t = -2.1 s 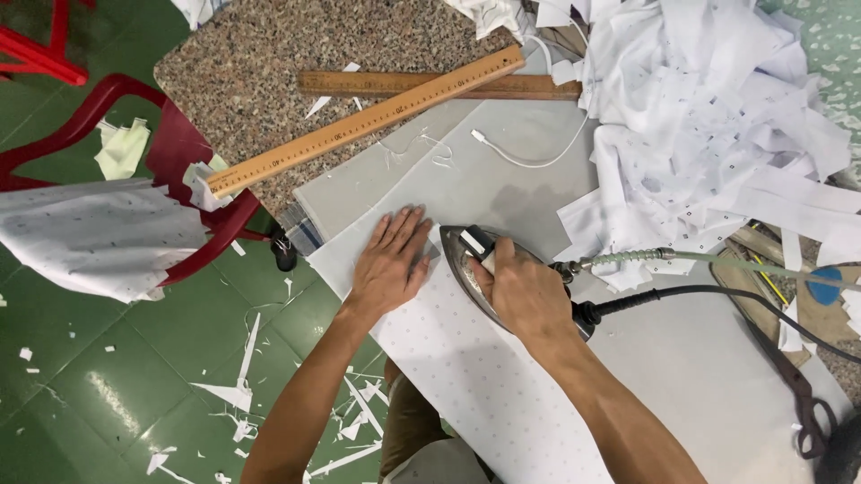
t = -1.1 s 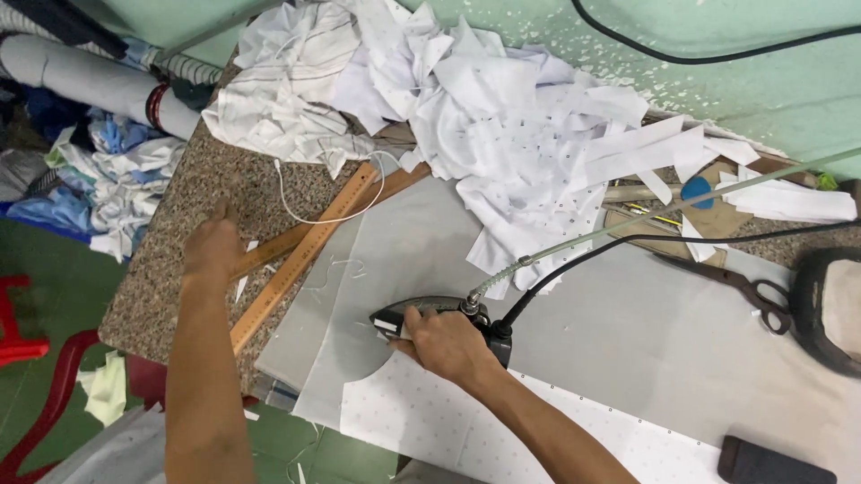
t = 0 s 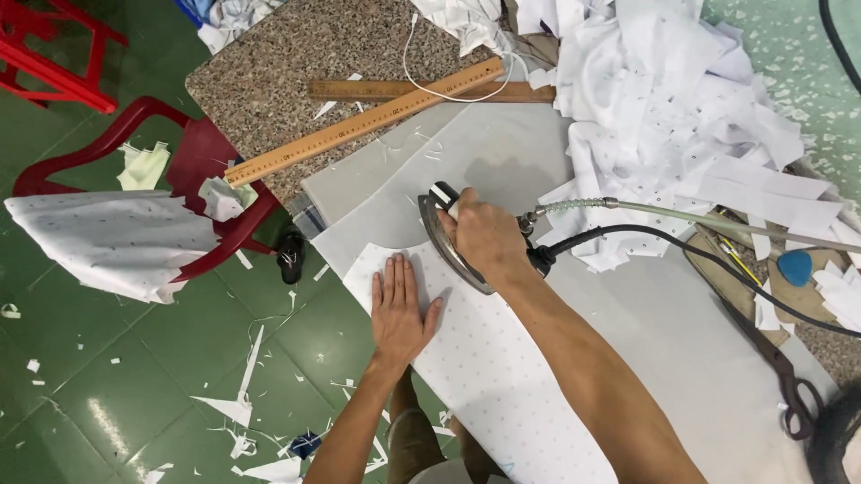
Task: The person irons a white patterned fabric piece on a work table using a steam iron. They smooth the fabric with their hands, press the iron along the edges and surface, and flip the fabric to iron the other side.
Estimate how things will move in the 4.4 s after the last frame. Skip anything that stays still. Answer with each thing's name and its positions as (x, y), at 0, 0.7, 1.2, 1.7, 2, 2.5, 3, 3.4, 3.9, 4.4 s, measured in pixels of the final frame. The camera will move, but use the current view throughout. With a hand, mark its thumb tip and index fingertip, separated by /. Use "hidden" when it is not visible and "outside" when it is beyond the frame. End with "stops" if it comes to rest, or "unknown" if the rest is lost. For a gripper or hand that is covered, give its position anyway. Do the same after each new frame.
steam iron: (478, 243) (580, 358) (697, 432) (707, 451) outside outside outside outside stops
white patterned fabric piece: (491, 370) (513, 396) (528, 411) stops
black rectangular block: outside outside outside (614, 458) (621, 452) outside outside (674, 346) (504, 186) (517, 160)
left hand: (439, 296)/(410, 262) (477, 358)/(472, 322) outside outside/(661, 480) outside/(659, 469) outside outside (640, 357)/(674, 336) (474, 204)/(507, 179) (458, 276)/(448, 270)
right hand: (442, 217)/(470, 216) (567, 354)/(590, 349) (714, 423)/(738, 424) (729, 443)/(751, 443) outside outside outside outside (636, 460)/(678, 473) (488, 372)/(477, 365)

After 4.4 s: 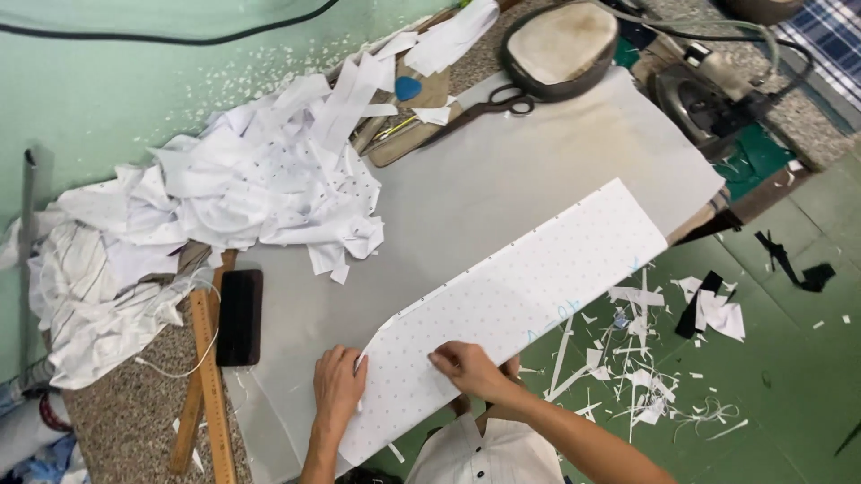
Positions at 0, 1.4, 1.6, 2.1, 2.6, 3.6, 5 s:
white patterned fabric piece: (498, 307) (486, 145) (489, 111) (474, 198) (477, 232) (483, 242) (481, 241)
left hand: (364, 357)/(360, 363) (257, 174)/(277, 169) (237, 201)/(248, 198) (376, 351)/(363, 336) (394, 371)/(390, 362) (387, 341)/(360, 333) (544, 290)/(528, 270)
right hand: (432, 356)/(432, 359) outside (738, 15)/(722, 6) (668, 168)/(646, 157) (637, 211)/(627, 206) (642, 202)/(645, 177) (653, 167)/(642, 160)

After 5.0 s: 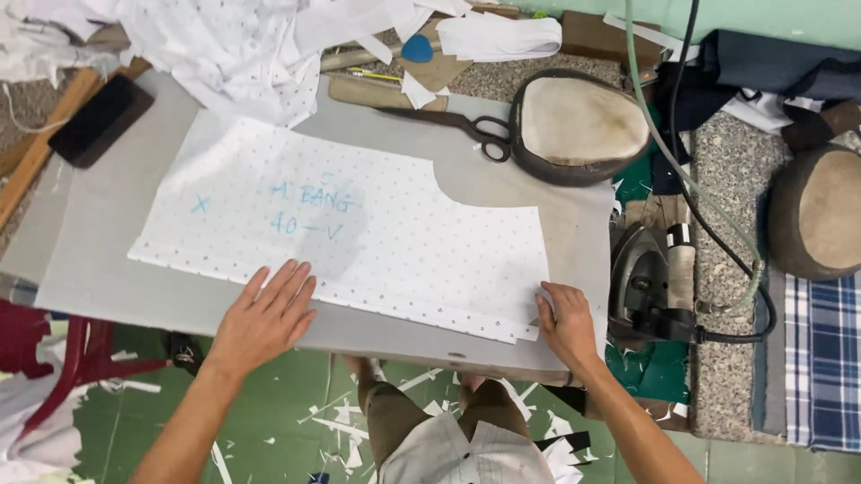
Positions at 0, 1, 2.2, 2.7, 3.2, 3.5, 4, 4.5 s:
left hand: (316, 311)/(316, 282) (505, 359)/(489, 321) (523, 377)/(507, 337) (509, 362)/(485, 324) (521, 374)/(503, 335) stops
right hand: (541, 298)/(541, 284) (527, 341)/(529, 333) (526, 345)/(532, 330) (527, 341)/(533, 328) (527, 345)/(532, 330) (528, 345)/(532, 330) (532, 345)/(540, 327) (665, 268)/(678, 255)

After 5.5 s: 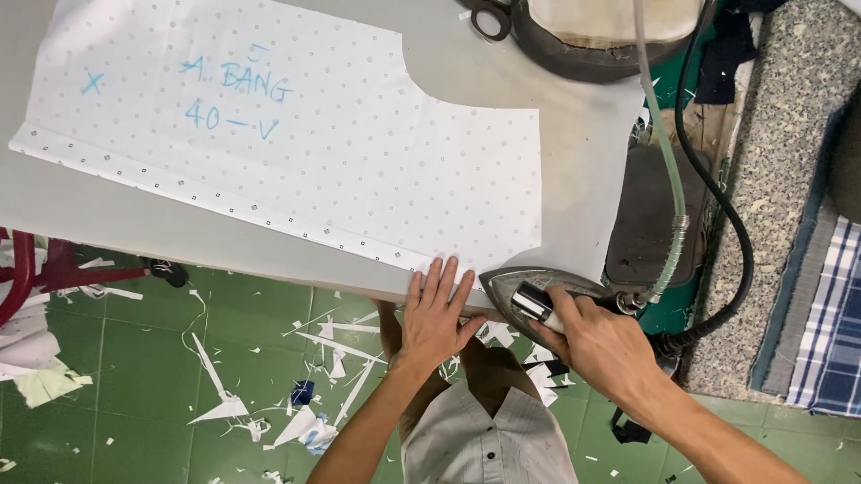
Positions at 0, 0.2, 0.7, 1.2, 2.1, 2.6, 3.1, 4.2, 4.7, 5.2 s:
steam iron: (558, 309) (555, 307) (552, 305) (551, 305) (540, 304) (536, 302) (506, 287) (500, 287) (488, 286) (455, 278)
left hand: (488, 316)/(472, 270) (484, 317)/(471, 269) (426, 289)/(404, 245) (426, 290)/(402, 247) (450, 299)/(427, 253) (448, 297)/(427, 252) (356, 261)/(328, 222) (400, 287)/(378, 245) (398, 284)/(376, 244) (222, 226)/(198, 195)
right hand: (535, 326)/(555, 292) (530, 325)/(550, 291) (534, 327)/(551, 290) (536, 329)/(551, 293) (521, 328)/(538, 292) (517, 325)/(534, 290) (477, 308)/(502, 283) (475, 311)/(498, 278) (465, 305)/(483, 272) (441, 310)/(448, 271)

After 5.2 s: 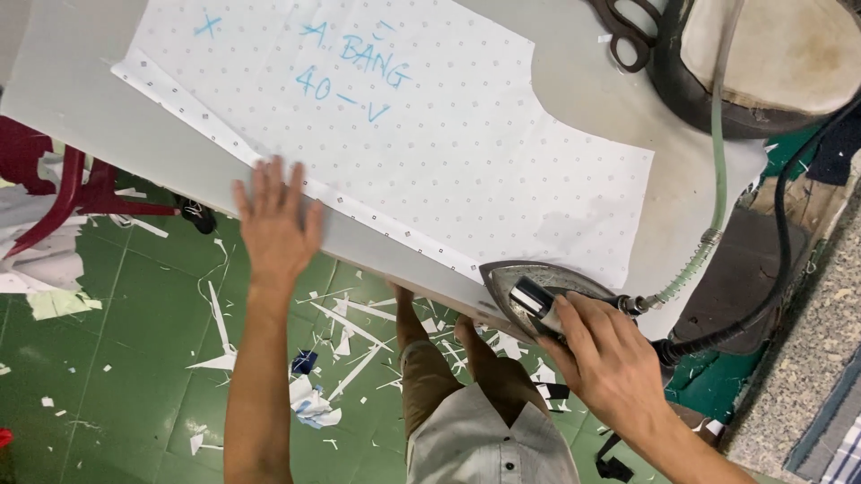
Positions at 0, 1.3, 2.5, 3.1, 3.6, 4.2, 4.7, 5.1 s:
steam iron: (556, 308) (552, 307) (576, 323) (529, 294) (509, 287) (511, 287) (474, 265) (464, 259)
left hand: (318, 200)/(299, 163) (432, 271)/(421, 229) (389, 249)/(372, 205) (443, 281)/(436, 238) (385, 244)/(374, 203) (387, 244)/(373, 201) (363, 231)/(349, 190) (352, 226)/(337, 184)
right hand: (540, 339)/(560, 302) (542, 341)/(553, 287) (567, 341)/(578, 312) (499, 313)/(530, 294) (524, 362)/(529, 302) (493, 308)/(511, 267) (460, 282)/(476, 252) (439, 280)/(454, 232)

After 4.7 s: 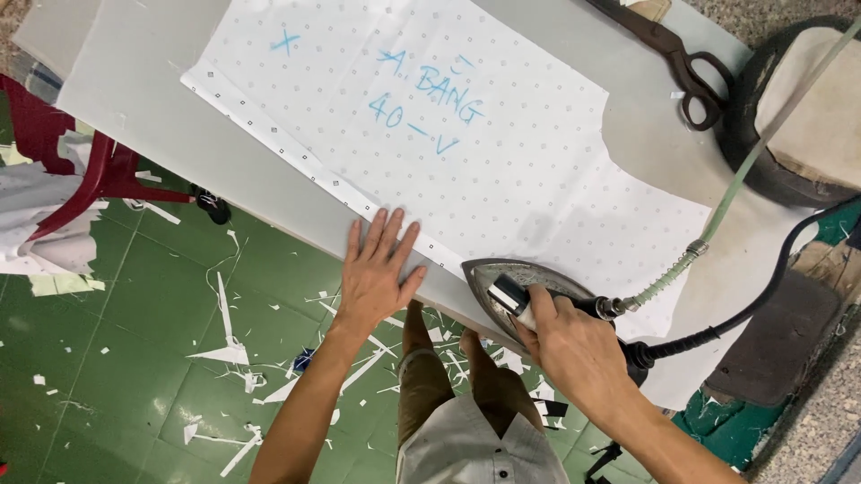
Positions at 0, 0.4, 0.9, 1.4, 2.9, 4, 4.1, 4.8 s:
steam iron: (538, 309) (537, 307) (522, 300) (486, 270) (522, 302) (611, 266) (656, 282) (652, 320)
left hand: (427, 264)/(419, 222) (417, 257)/(407, 215) (416, 256)/(407, 213) (285, 173)/(281, 131) (417, 261)/(412, 215) (402, 246)/(394, 198) (404, 248)/(395, 199) (411, 271)/(400, 224)
right hand: (522, 324)/(540, 296) (510, 326)/(526, 278) (493, 309)/(522, 285) (450, 279)/(484, 259) (491, 318)/(520, 285) (602, 247)/(634, 243) (654, 263)/(686, 262) (661, 323)/(689, 300)

